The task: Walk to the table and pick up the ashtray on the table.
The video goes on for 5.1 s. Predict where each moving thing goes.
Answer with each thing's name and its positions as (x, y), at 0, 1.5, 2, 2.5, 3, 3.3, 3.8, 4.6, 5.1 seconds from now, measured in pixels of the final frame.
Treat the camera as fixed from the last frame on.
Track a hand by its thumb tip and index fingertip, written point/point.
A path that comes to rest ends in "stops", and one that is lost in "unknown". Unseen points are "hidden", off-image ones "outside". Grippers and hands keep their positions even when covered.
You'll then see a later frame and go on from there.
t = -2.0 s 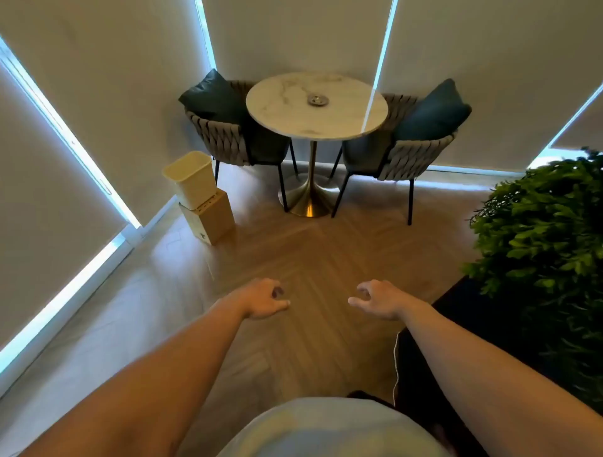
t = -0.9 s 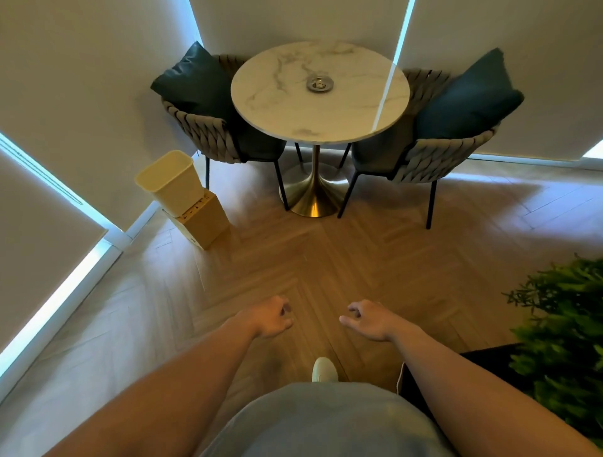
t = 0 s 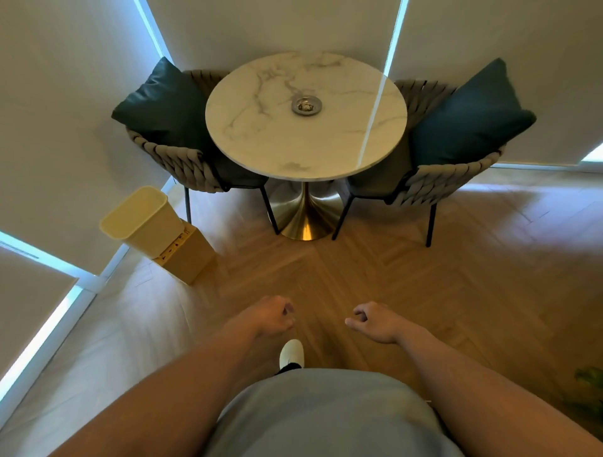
left hand: (296, 319)/(293, 309) (305, 174)/(301, 174) (297, 147)/(295, 148) (291, 120)/(291, 122) (294, 112)/(291, 110) (297, 111)/(291, 101) (301, 116)/(295, 99) (303, 108)/(296, 87) (303, 111)/(297, 86)
right hand: (344, 319)/(354, 308) (337, 169)/(342, 172) (326, 141)/(334, 146) (313, 120)/(322, 126) (316, 105)/(324, 106) (315, 108)/(321, 98) (309, 114)/(319, 96) (312, 107)/(317, 93) (313, 113)/(315, 93)

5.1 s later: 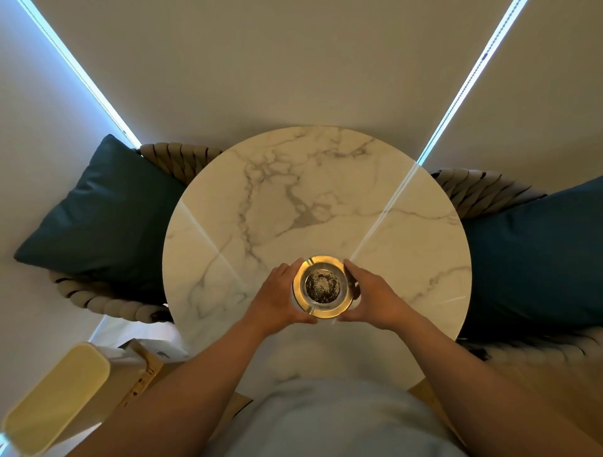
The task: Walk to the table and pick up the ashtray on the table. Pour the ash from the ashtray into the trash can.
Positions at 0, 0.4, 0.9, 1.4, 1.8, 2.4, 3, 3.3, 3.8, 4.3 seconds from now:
round metal ashtray: (323, 286) (323, 292) (305, 296) (304, 316) (313, 426) outside outside outside outside outside
left hand: (319, 326)/(307, 260) (323, 334)/(302, 266) (301, 341)/(292, 261) (299, 366)/(296, 282) outside/(283, 399) outside outside outside outside outside
right hand: (335, 321)/(337, 264) (328, 335)/(334, 270) (309, 336)/(317, 271) (312, 359)/(323, 279) outside/(314, 370) outside outside outside outside outside

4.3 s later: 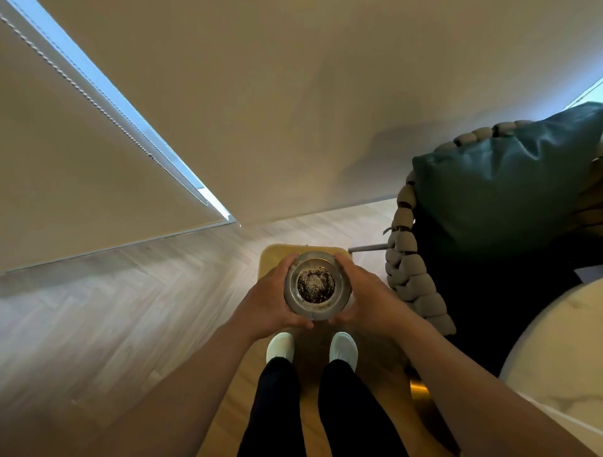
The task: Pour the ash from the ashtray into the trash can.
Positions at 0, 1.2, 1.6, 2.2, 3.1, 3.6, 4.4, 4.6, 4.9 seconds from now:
round metal ashtray: (317, 285) (306, 273) (313, 274) (314, 274) (307, 266) stops
left hand: (320, 328)/(301, 252) (297, 299)/(295, 250) (288, 302)/(278, 244) (283, 303)/(276, 242) (282, 304)/(275, 242) (282, 304)/(274, 241) (287, 296)/(276, 243) (288, 293)/(276, 244) (292, 288)/(280, 242)
right hand: (323, 318)/(329, 250) (328, 274)/(327, 273) (333, 275)/(331, 273) (333, 274)/(331, 271) (326, 277)/(324, 269) (325, 277)/(324, 274) (330, 272)/(327, 269) stops

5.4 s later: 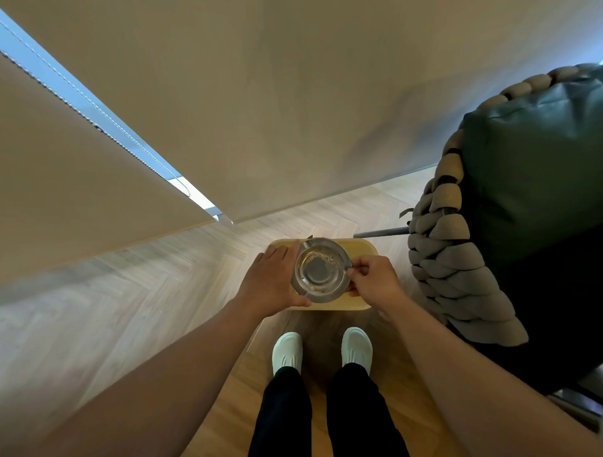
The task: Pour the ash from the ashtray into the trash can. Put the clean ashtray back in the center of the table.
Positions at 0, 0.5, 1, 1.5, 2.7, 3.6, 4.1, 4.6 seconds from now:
round metal ashtray: (321, 269) (313, 277) (301, 323) (326, 394) outside outside outside outside
left hand: (314, 302)/(299, 239) (309, 322)/(284, 243) (293, 390)/(270, 267) outside/(304, 336) outside outside outside outside
right hand: (349, 271)/(345, 265) (312, 311)/(331, 253) (298, 397)/(338, 269) outside/(371, 338) outside outside outside outside

